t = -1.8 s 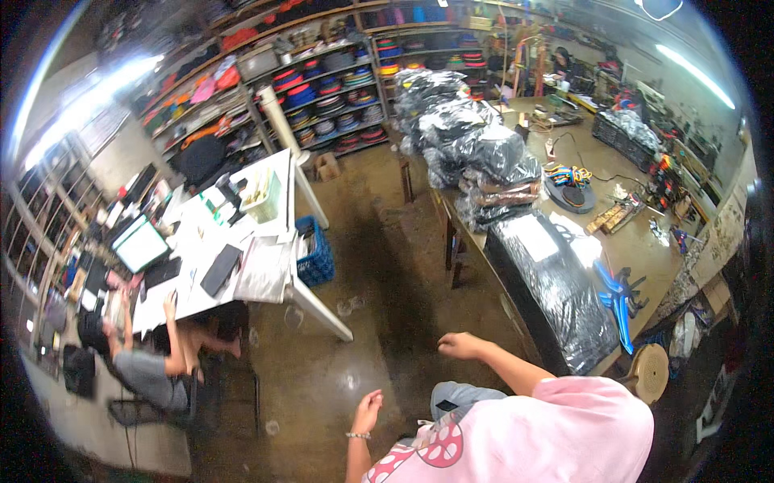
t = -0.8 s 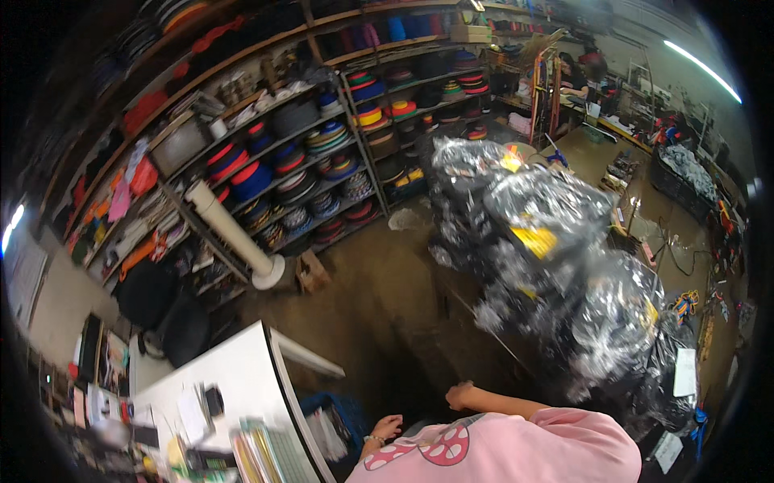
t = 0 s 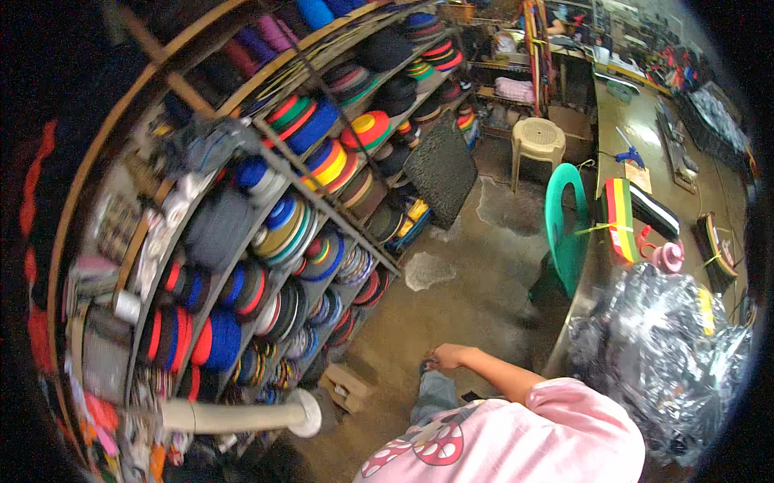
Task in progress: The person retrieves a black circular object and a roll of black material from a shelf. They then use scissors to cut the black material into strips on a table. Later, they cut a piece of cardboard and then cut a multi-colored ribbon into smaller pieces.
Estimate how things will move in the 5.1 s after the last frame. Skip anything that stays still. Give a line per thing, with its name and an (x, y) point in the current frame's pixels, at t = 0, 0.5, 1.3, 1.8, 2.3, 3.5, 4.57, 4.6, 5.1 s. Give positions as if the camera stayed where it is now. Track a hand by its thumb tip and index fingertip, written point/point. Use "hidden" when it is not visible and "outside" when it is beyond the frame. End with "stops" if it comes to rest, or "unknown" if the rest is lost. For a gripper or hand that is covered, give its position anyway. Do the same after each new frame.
large roll of black webbing: (398, 97) (398, 97) (398, 97) (405, 99) (427, 126) (508, 479) hidden hidden hidden
left hand: (397, 421)/(400, 422) (370, 227)/(369, 229) (392, 98)/(384, 92) (398, 101)/(387, 94) (399, 101)/(386, 95) outside/(517, 482) unknown
right hand: (429, 369)/(427, 360) (475, 255)/(475, 262) (429, 179)/(430, 186) (402, 102)/(401, 107) (437, 130)/(436, 142) outside unknown

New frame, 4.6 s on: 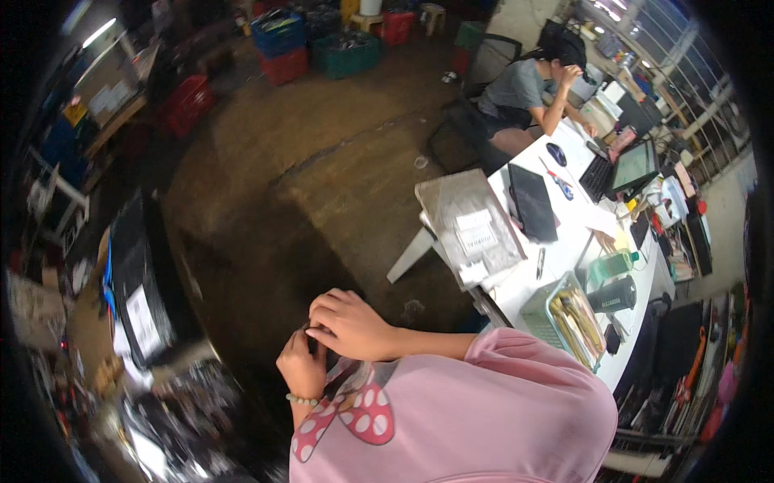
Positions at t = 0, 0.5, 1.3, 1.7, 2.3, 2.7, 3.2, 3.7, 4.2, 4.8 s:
large roll of black webbing: (314, 344) (204, 185) (112, 136) (97, 171) (64, 251) (79, 314) (100, 339) (98, 342) (99, 341) (74, 334)
left hand: (321, 336)/(307, 326) (207, 187)/(198, 186) (119, 138)/(114, 141) (99, 168)/(95, 171) (67, 250)/(68, 253) (84, 312)/(87, 311) (105, 324)/(107, 320) (104, 332)/(112, 334) (104, 329)/(112, 328) (82, 332)/(84, 333)
right hand: (313, 336)/(319, 327) (205, 173)/(212, 171) (112, 129)/(109, 129) (93, 165)/(92, 167) (54, 250)/(54, 252) (61, 360)/(64, 361) (86, 409)/(87, 410) (83, 403)/(81, 410) (86, 401)/(83, 411) (67, 324)/(70, 324)

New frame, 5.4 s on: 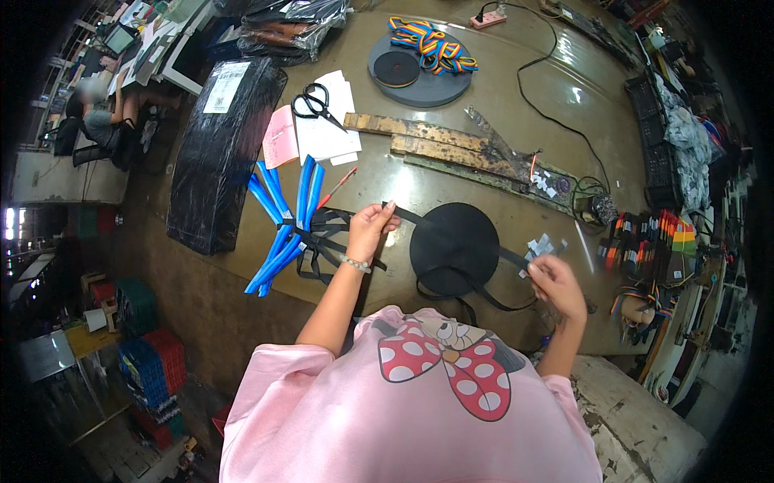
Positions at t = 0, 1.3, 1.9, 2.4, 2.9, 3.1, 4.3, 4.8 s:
large roll of black webbing: (455, 249) (450, 223) (451, 222) (457, 227) (456, 226) (457, 227) (448, 220) (448, 226)
left hand: (391, 205)/(391, 214) (384, 162)/(386, 170) (373, 126)/(372, 138) (385, 134)/(386, 142) (392, 133)/(395, 140) (392, 135)/(397, 141) (378, 133)/(380, 144) (363, 131)/(364, 143)
right hand: (532, 271)/(530, 276) (555, 242)/(557, 249) (562, 182)/(559, 187) (543, 178)/(536, 172) (456, 150)/(455, 152) (405, 130)/(409, 135) (556, 193)/(559, 200) (538, 185)/(538, 189)

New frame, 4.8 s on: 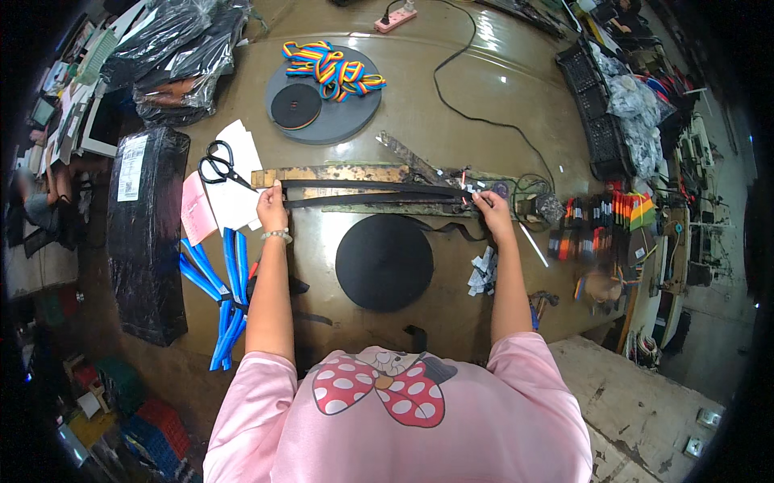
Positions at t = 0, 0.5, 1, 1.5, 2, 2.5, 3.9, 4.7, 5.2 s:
left hand: (276, 180)/(281, 192) (280, 192)/(285, 194) (286, 185)/(288, 192) (283, 183)/(281, 189) (283, 183)/(282, 190) (292, 183)/(292, 189) (283, 182)/(284, 188) (288, 184)/(291, 189) (289, 181)/(293, 187)
right hand: (474, 194)/(475, 197) (414, 188)/(414, 192) (291, 186)/(302, 185) (485, 205)/(487, 210) (467, 190)/(469, 192) (479, 191)/(484, 194) (482, 198)/(484, 206) (445, 173)/(448, 176) (287, 178)/(299, 182)

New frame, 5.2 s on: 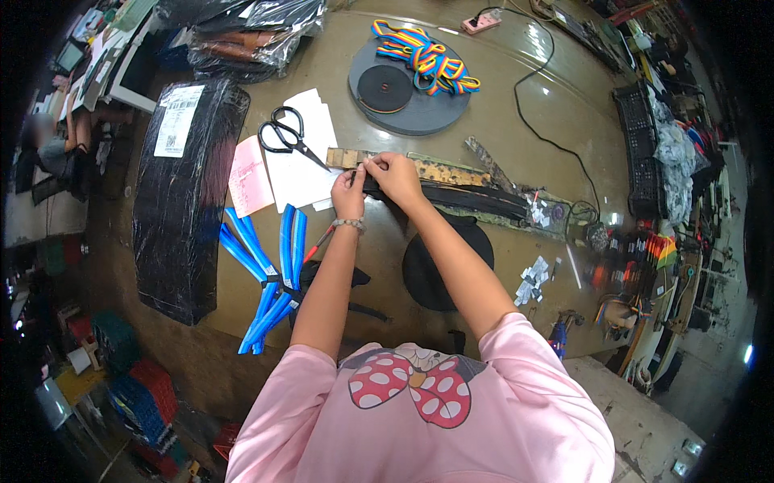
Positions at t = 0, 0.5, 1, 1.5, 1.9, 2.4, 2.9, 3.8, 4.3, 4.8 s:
left hand: (360, 165)/(360, 171) (352, 162)/(352, 168) (350, 161)/(351, 169) (355, 172)/(354, 173) (362, 167)/(362, 174) (352, 162)/(351, 168) (346, 162)/(347, 168) (352, 167)/(359, 174) (349, 161)/(352, 168) (343, 160)/(346, 165)
right hand: (365, 162)/(374, 168) (560, 242)/(557, 245) (528, 210)/(525, 213) (435, 204)/(435, 209) (364, 163)/(378, 167) (536, 258)/(535, 261) (527, 209)/(526, 210) (370, 167)/(379, 167) (439, 222)/(446, 216) (530, 205)/(529, 208)

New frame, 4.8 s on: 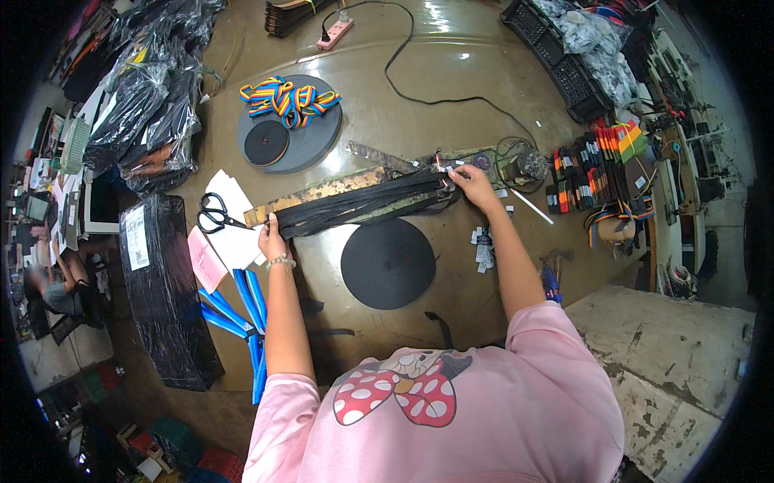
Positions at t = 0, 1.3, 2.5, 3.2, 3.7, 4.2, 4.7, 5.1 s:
bunch of black webbing strips: (362, 203) (359, 204) (354, 205) (354, 206) (310, 308) (380, 123) (392, 148) (394, 152)
left hand: (270, 214)/(276, 217) (279, 212)/(286, 219) (263, 212)/(271, 221) (258, 202)/(258, 209) (150, 289)/(159, 292) (284, 50)/(260, 35) (363, 290)/(360, 283) (385, 309)/(376, 292)
right hand: (449, 171)/(453, 174) (281, 220)/(297, 219) (448, 178)/(452, 179) (363, 273)/(384, 223) (373, 293)/(373, 275) (368, 167)/(370, 182) (393, 184)/(388, 194) (402, 280)/(397, 268)

